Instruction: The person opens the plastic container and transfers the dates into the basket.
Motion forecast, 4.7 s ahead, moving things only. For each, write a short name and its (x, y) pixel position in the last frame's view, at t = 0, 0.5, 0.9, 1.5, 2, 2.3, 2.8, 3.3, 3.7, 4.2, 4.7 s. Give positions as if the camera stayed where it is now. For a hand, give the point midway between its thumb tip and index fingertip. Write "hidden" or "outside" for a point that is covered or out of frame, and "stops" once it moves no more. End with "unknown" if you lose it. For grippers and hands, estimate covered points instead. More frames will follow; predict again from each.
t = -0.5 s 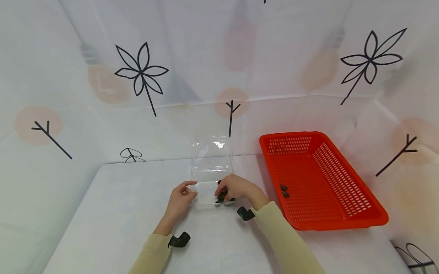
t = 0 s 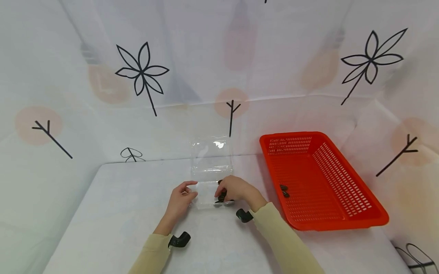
dark brown date: (221, 198) (221, 198) (220, 194) (220, 184) (232, 175) (247, 168) (278, 164) (294, 165) (294, 168) (294, 169) (287, 187)
right hand: (226, 200) (226, 200) (224, 196) (225, 187) (236, 178) (251, 171) (283, 165) (300, 165) stops

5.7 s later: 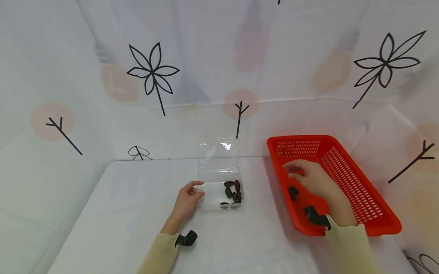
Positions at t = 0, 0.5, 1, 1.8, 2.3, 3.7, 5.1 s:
dark brown date: (229, 183) (229, 183) (229, 183) (229, 183) (229, 184) (229, 193) (226, 180)
right hand: (294, 172) (272, 176) (251, 181) (235, 183) (234, 186) (236, 197) (230, 182)

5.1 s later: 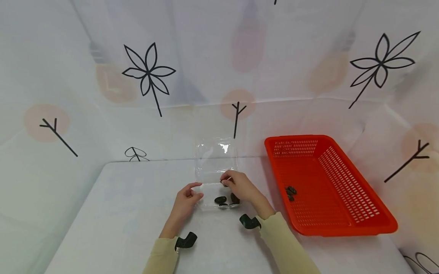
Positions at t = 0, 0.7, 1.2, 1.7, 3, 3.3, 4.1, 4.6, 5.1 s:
dark brown date: (224, 181) (228, 174) (242, 167) (266, 159) (299, 168) (296, 173) (302, 200) stops
right hand: (227, 183) (232, 177) (246, 169) (271, 161) (305, 170) (303, 174) (303, 173) (299, 168) (283, 170)

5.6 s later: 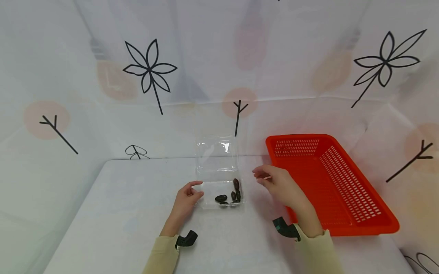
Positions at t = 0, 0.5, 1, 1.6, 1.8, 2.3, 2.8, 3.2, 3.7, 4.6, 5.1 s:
plump dark date: (221, 198) (221, 198) (221, 198) (221, 198) (221, 198) (219, 199) (219, 198) (219, 194) (220, 188) (222, 183) (227, 176)
right hand: (261, 179) (246, 187) (235, 190) (227, 189) (227, 193) (226, 197) (226, 199) (226, 196) (226, 190) (227, 184) (234, 176)

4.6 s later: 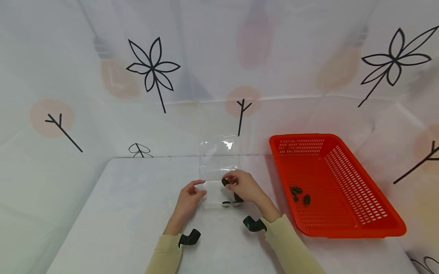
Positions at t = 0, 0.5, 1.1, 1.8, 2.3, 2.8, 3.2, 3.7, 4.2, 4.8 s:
plump dark date: (225, 182) (230, 175) (245, 166) (265, 160) (286, 159) (304, 161) (307, 163) (306, 166) (306, 167) (311, 188)
right hand: (230, 184) (237, 176) (252, 168) (273, 161) (292, 160) (311, 162) (314, 164) stops

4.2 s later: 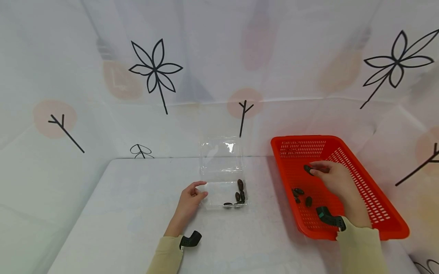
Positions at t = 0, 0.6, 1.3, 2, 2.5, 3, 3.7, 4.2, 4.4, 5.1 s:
plump dark date: (308, 169) (313, 190) stops
right hand: (316, 169) (318, 168) (314, 166) (289, 169) (258, 180) (238, 189) (231, 198) (234, 203) stops

